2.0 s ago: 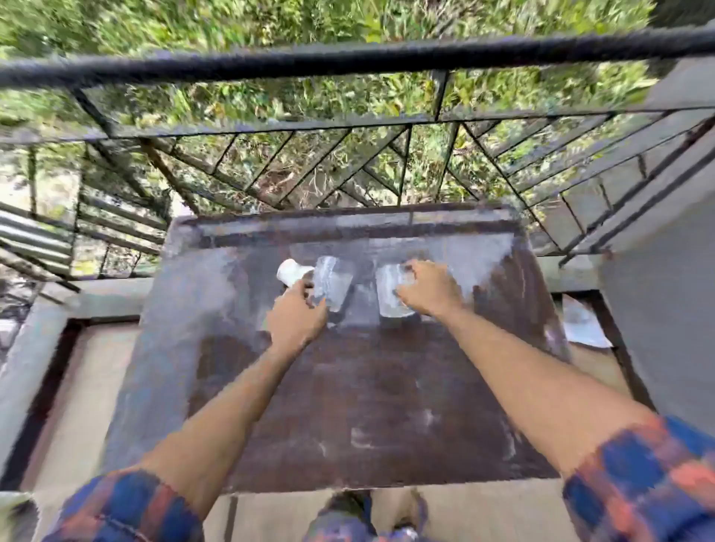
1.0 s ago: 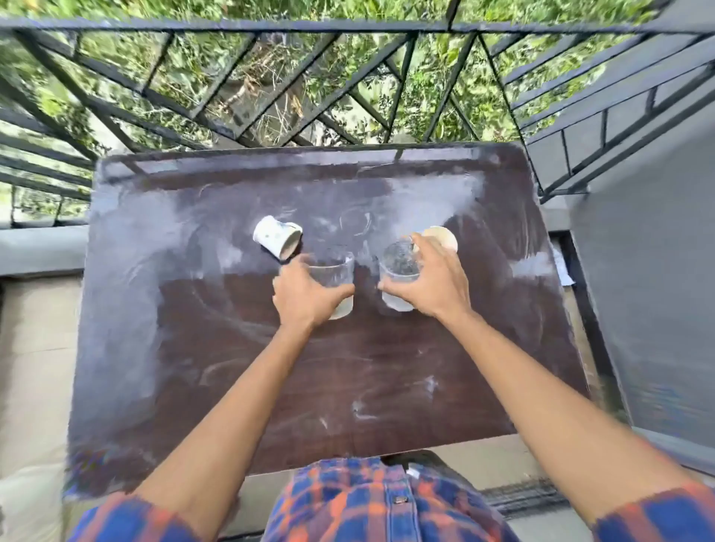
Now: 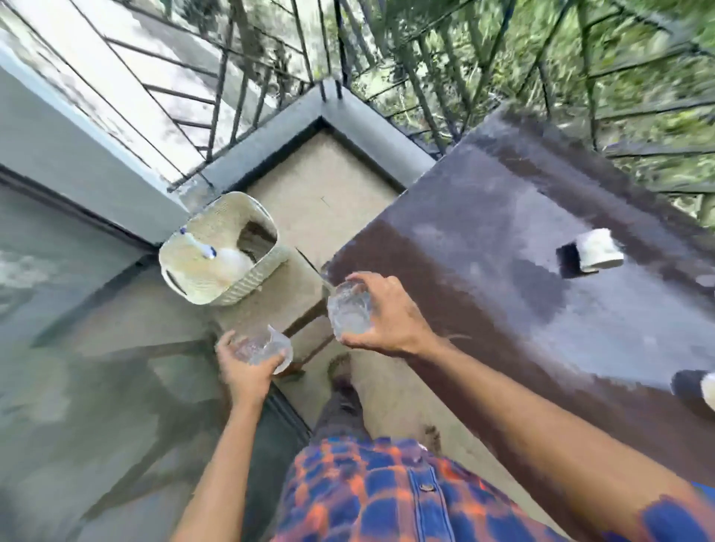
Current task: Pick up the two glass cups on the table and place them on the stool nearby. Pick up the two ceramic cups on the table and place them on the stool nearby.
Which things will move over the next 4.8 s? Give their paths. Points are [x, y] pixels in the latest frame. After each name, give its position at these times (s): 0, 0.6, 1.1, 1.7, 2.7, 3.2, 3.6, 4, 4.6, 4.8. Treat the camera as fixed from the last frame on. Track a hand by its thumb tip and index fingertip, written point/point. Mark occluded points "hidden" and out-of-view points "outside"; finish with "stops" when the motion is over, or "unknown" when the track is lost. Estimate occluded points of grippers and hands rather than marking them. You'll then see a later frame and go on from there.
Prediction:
clear glass cup: [264, 348] [228, 332] [217, 328] stops
clear glass cup: [351, 310] [261, 308] stops
white ceramic mug with handle: [598, 250] [598, 250] [598, 250] [598, 250] [590, 256] [601, 257] [463, 273] [300, 293] [243, 308] [252, 309]
cream ceramic cup: [708, 390] [708, 390] [708, 390] [708, 390] [698, 381] [680, 380] [582, 338] [420, 295] [282, 285] [287, 284]
left hand: [283, 357]/[239, 334] [250, 339]/[215, 333] [249, 339]/[208, 328] [281, 295]/[279, 279] [572, 255]/[619, 240] [600, 280]/[600, 249] [482, 293]/[462, 265] [325, 304]/[298, 283] [258, 313]/[240, 296] [265, 316]/[248, 297]
right hand: [343, 337]/[348, 279] [268, 322]/[257, 292] [269, 325]/[251, 292] [354, 298]/[352, 290] [684, 387]/outside [676, 377]/outside [570, 349]/[616, 318] [406, 314]/[425, 266] [276, 291]/[274, 267] [286, 293]/[282, 269]

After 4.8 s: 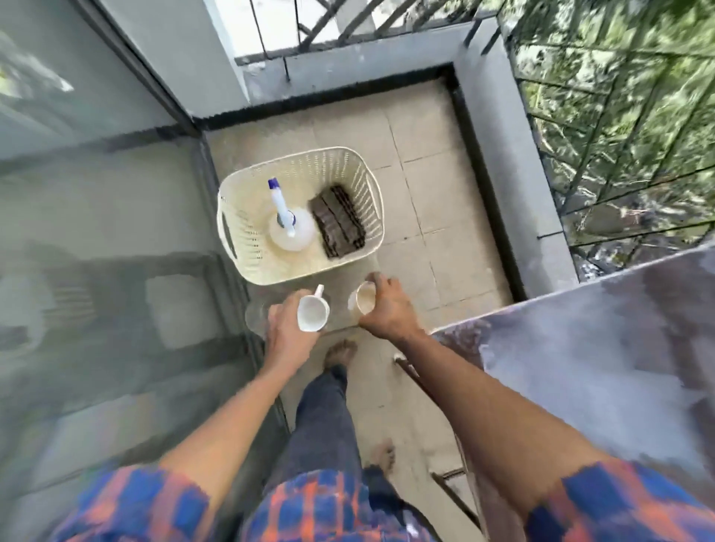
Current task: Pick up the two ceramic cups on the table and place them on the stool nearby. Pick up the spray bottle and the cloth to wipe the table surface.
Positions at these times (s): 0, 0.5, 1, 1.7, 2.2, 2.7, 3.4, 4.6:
cream ceramic cup: [363, 298] [351, 289] [344, 285] [337, 291] stops
white spray bottle with blue nozzle: [289, 224] [289, 224] [289, 224] [289, 224] [289, 224] [295, 218] [286, 240] [412, 419]
dark checked cloth: [336, 220] [336, 220] [336, 220] [336, 220] [336, 220] [328, 207] [328, 214] [605, 480]
left hand: [325, 329]/[314, 296] [335, 323]/[309, 294] [331, 323]/[306, 291] [305, 324]/[290, 305] [285, 252]/[255, 208] [310, 213]/[287, 186] [295, 219]/[273, 205] [486, 335]/[493, 355]
right hand: [364, 319]/[368, 281] [347, 306]/[356, 275] [347, 304]/[353, 272] [360, 312]/[362, 291] [339, 249]/[332, 231] [315, 240]/[333, 199] [341, 242]/[332, 206] [610, 468]/[614, 454]

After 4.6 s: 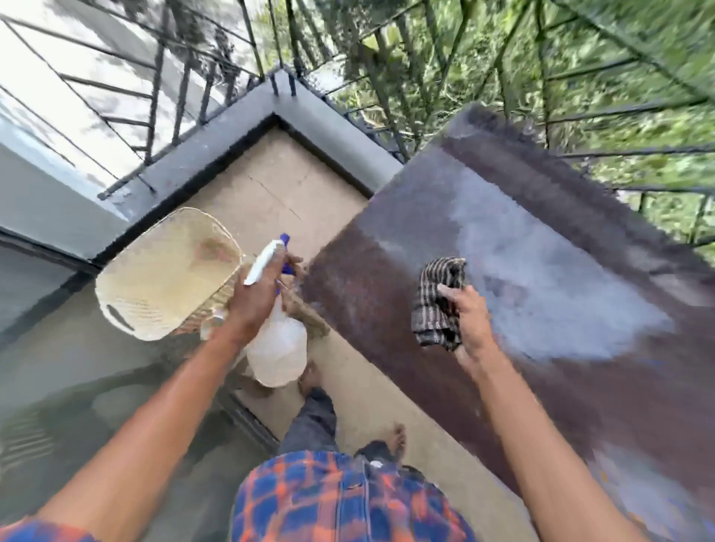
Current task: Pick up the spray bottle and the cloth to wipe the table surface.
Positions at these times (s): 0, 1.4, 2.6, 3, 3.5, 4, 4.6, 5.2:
white spray bottle with blue nozzle: [275, 335] [278, 348] [342, 390] [313, 377] [270, 350] [268, 332] [250, 326] [246, 325]
dark checked cloth: [438, 303] [453, 375] [539, 425] [503, 391] [406, 288] [486, 357] [470, 334] [357, 289]
left hand: [280, 247]/[298, 258] [374, 300]/[365, 317] [452, 355]/[424, 369] [410, 328]/[398, 346] [356, 281]/[353, 298] [352, 267]/[339, 294] [322, 253]/[313, 281] [304, 244]/[298, 276]
right hand: [437, 293]/[434, 282] [449, 361]/[456, 356] [522, 442]/[540, 428] [476, 396]/[515, 383] [378, 295]/[412, 277] [454, 349]/[494, 352] [447, 341]/[479, 328] [347, 316]/[359, 286]

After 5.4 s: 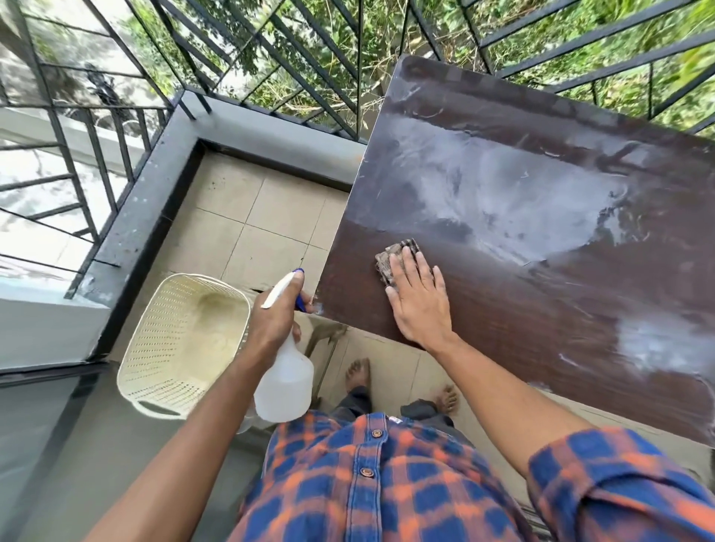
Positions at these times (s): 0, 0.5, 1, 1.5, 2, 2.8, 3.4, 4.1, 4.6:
white spray bottle with blue nozzle: [284, 372] [281, 382] [298, 375] [289, 375] [310, 342] [297, 365] [393, 371] [457, 365] [446, 333]
dark checked cloth: [398, 262] [316, 285] [411, 326] [320, 281] [493, 277] [325, 290] [551, 377] [558, 265] [565, 252]
left hand: [299, 271]/[306, 305] [289, 279]/[303, 297] [308, 276]/[317, 302] [291, 276]/[304, 302] [321, 247]/[330, 277] [306, 268]/[314, 294] [423, 283]/[422, 311] [481, 275]/[478, 304] [454, 238]/[450, 266]
right hand: [394, 289]/[399, 257] [319, 316]/[303, 290] [426, 353]/[411, 324] [320, 310]/[309, 285] [483, 287]/[503, 262] [334, 324]/[314, 294] [551, 404]/[557, 373] [538, 280]/[566, 253] [540, 265]/[570, 242]

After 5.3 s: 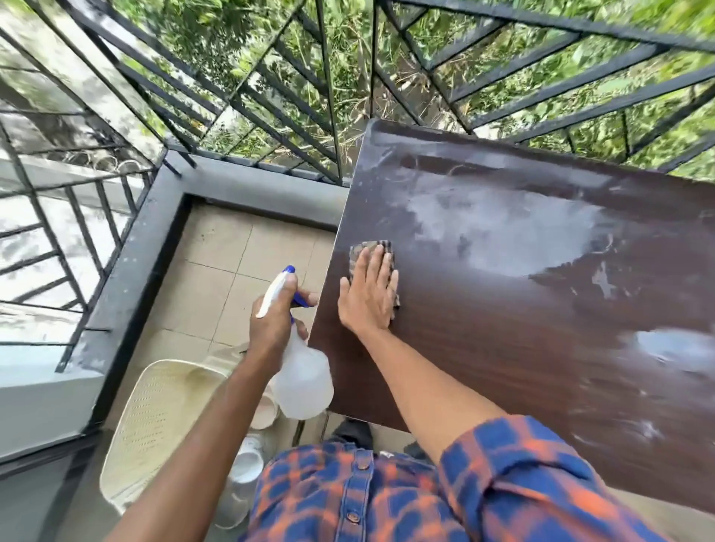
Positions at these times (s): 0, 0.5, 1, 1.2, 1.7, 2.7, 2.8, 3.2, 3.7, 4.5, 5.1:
white spray bottle with blue nozzle: [301, 371] [289, 356] [280, 397] [285, 409] [283, 420] [301, 403] [301, 396] [310, 380] [355, 359] [440, 327] [394, 314]
dark checked cloth: [370, 259] [398, 254] [324, 312] [353, 265] [354, 314] [499, 353] [431, 332] [466, 292] [463, 310] [543, 274] [461, 223]
left hand: [291, 275]/[307, 298] [285, 264]/[300, 287] [268, 301]/[287, 322] [266, 312]/[286, 331] [266, 322]/[286, 341] [303, 307]/[314, 330] [305, 300]/[316, 324] [318, 286]/[328, 310] [366, 265]/[373, 288] [448, 236]/[451, 259] [393, 225]/[403, 246]
right hand: [346, 282]/[370, 252] [393, 280]/[401, 248] [335, 342]/[323, 313] [355, 293]/[354, 261] [363, 343]/[354, 311] [471, 375]/[493, 350] [414, 363]/[425, 330] [457, 310]/[473, 279] [474, 315]/[470, 279] [531, 290]/[539, 264] [435, 232]/[455, 207]

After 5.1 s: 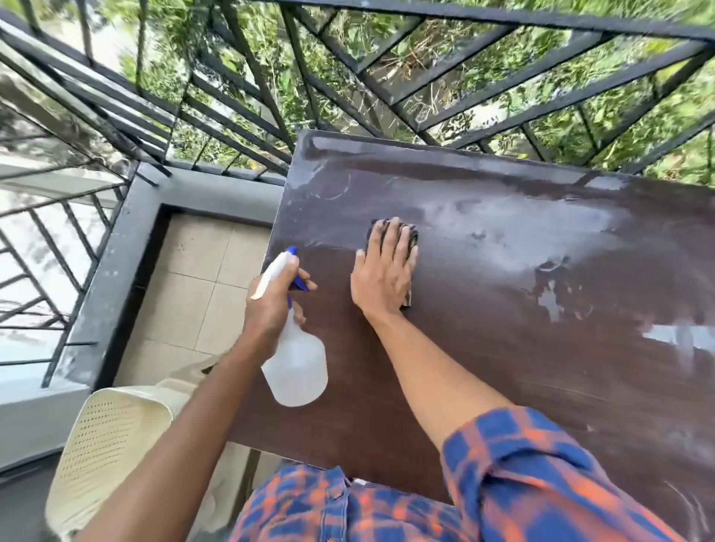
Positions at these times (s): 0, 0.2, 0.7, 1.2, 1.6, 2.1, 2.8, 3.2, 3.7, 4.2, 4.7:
white spray bottle with blue nozzle: [294, 355] [272, 347] [222, 318] [219, 306] [216, 305] [247, 247] [297, 272] [323, 276] [316, 270] [312, 260] [276, 238]
dark checked cloth: [392, 242] [352, 246] [328, 221] [285, 184] [268, 233] [302, 149] [449, 191] [527, 208] [516, 243] [513, 206] [456, 149]
left hand: [293, 258]/[308, 279] [275, 252]/[289, 274] [225, 228]/[242, 254] [222, 218]/[236, 242] [224, 217]/[238, 238] [261, 161]/[271, 172] [325, 187]/[330, 209] [351, 189]/[358, 209] [345, 184]/[350, 206] [334, 175]/[339, 195] [292, 158]/[297, 174]
right hand: [363, 254]/[385, 225] [332, 270]/[340, 237] [303, 241]/[320, 211] [276, 207]/[277, 181] [259, 261]/[255, 237] [288, 175]/[293, 149] [423, 202]/[454, 181] [505, 223]/[537, 204] [498, 262]/[523, 240] [495, 225]/[519, 202] [428, 153]/[454, 135]

